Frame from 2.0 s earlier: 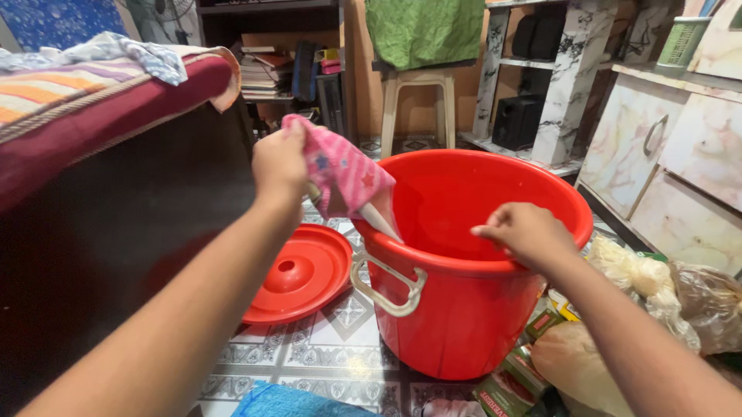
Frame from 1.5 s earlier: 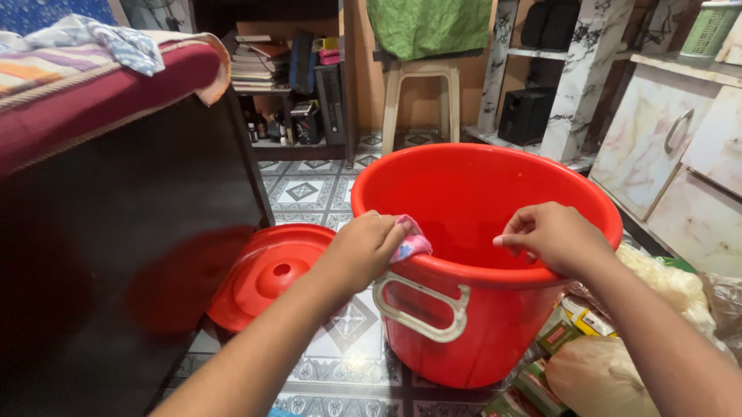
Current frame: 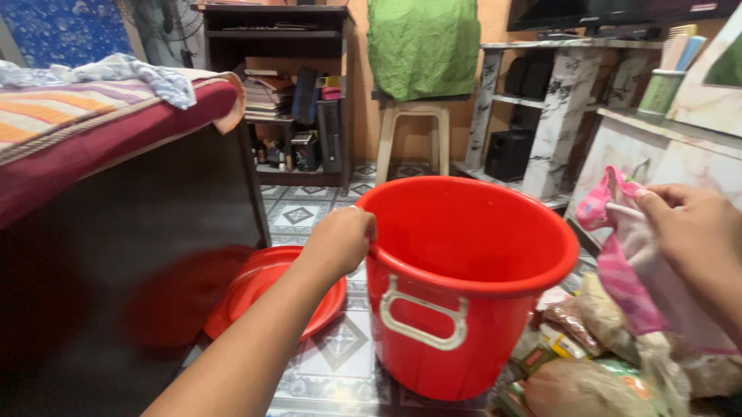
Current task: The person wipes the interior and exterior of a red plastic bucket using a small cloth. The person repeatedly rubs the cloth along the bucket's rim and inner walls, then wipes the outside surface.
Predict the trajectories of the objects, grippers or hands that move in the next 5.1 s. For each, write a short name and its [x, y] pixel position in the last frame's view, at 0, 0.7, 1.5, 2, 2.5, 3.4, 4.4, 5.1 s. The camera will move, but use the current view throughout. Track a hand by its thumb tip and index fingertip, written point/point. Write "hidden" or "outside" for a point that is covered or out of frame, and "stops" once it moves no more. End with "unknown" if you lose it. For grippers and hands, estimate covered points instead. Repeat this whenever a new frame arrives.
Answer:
red plastic bucket: [461, 284] [385, 273] [461, 287] [470, 281] [460, 268] [405, 275] [460, 292] [460, 292]
pink patterned cloth: [635, 257] [624, 227] [534, 260] [548, 263] [419, 328] [469, 292] [494, 231] [479, 308]
left hand: [357, 238]/[369, 238] [332, 257]/[346, 245] [378, 273]/[384, 263] [440, 297]/[418, 279] [407, 295]/[398, 272] [411, 262]/[397, 283] [430, 197]/[442, 185] [435, 289]/[431, 262]
right hand: [641, 199]/[643, 202] [561, 205]/[570, 203] [548, 219]/[537, 227] [568, 255]/[546, 260] [445, 300]/[438, 253] [507, 313]/[494, 269] [532, 184]/[526, 185] [511, 302]/[496, 261]

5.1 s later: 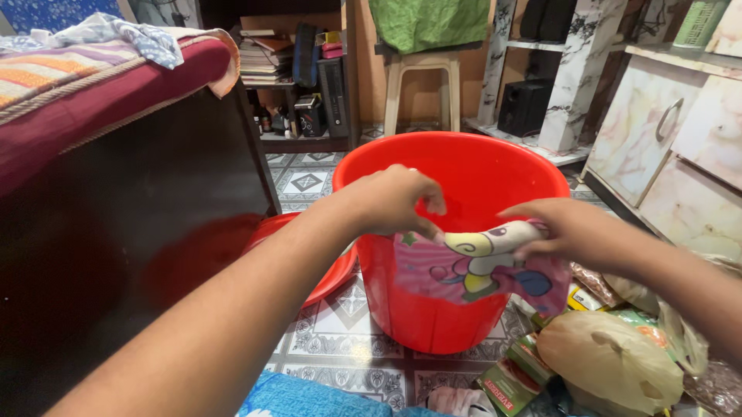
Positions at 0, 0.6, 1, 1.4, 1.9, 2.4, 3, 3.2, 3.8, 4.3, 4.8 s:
red plastic bucket: [443, 232] [425, 222] [410, 223] [419, 210] [423, 233] [436, 221] [476, 221] [450, 218] [448, 237] [449, 225] [447, 229]
pink patterned cloth: [481, 264] [477, 260] [475, 258] [433, 268] [525, 256] [456, 257] [421, 259] [434, 245] [530, 243] [547, 228] [471, 241]
left hand: [434, 245]/[431, 219] [422, 238]/[412, 233] [420, 205]/[409, 227] [424, 195]/[401, 226] [385, 195]/[366, 224] [400, 208]/[378, 217] [368, 211]/[337, 178] [349, 206]/[317, 166] [337, 206]/[317, 182] [346, 197]/[328, 187] [347, 196]/[326, 184]
right hand: [516, 256]/[501, 216] [510, 224]/[487, 208] [500, 260]/[497, 237] [429, 257]/[446, 239] [527, 243]/[521, 227] [473, 238]/[474, 238] [428, 233]/[445, 255] [464, 239]/[456, 220] [531, 218]/[526, 225] [524, 220]/[524, 224] [476, 237]/[472, 243]

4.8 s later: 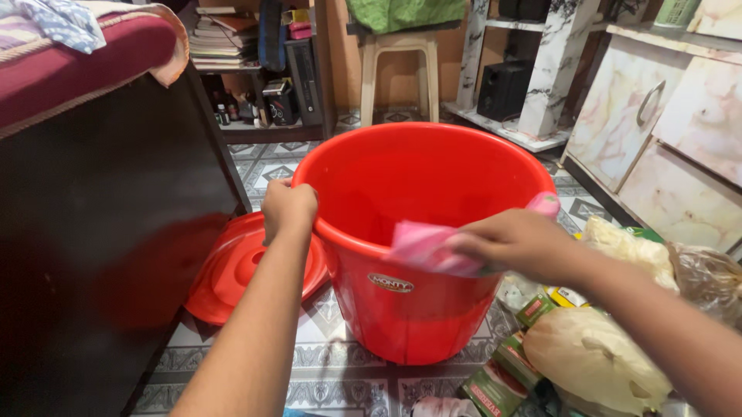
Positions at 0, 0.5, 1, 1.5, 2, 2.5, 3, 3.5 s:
red plastic bucket: [417, 237] [417, 242] [431, 248] [441, 247] [436, 242] [437, 233] [441, 232] [449, 242]
pink patterned cloth: [446, 247] [441, 256] [452, 277] [574, 255] [565, 223] [567, 215] [542, 184] [413, 236]
left hand: [308, 196]/[286, 183] [304, 198]/[268, 181] [344, 229]/[295, 198] [331, 236]/[296, 203] [320, 239]/[297, 201] [314, 207]/[317, 184] [328, 200]/[329, 175] [341, 196]/[340, 183]
right hand: [452, 245]/[448, 248] [428, 241]/[458, 267] [443, 266]/[462, 288] [514, 312]/[516, 300] [560, 280]/[545, 272] [500, 256]/[500, 262] [547, 208]/[548, 204] [432, 241]/[422, 250]

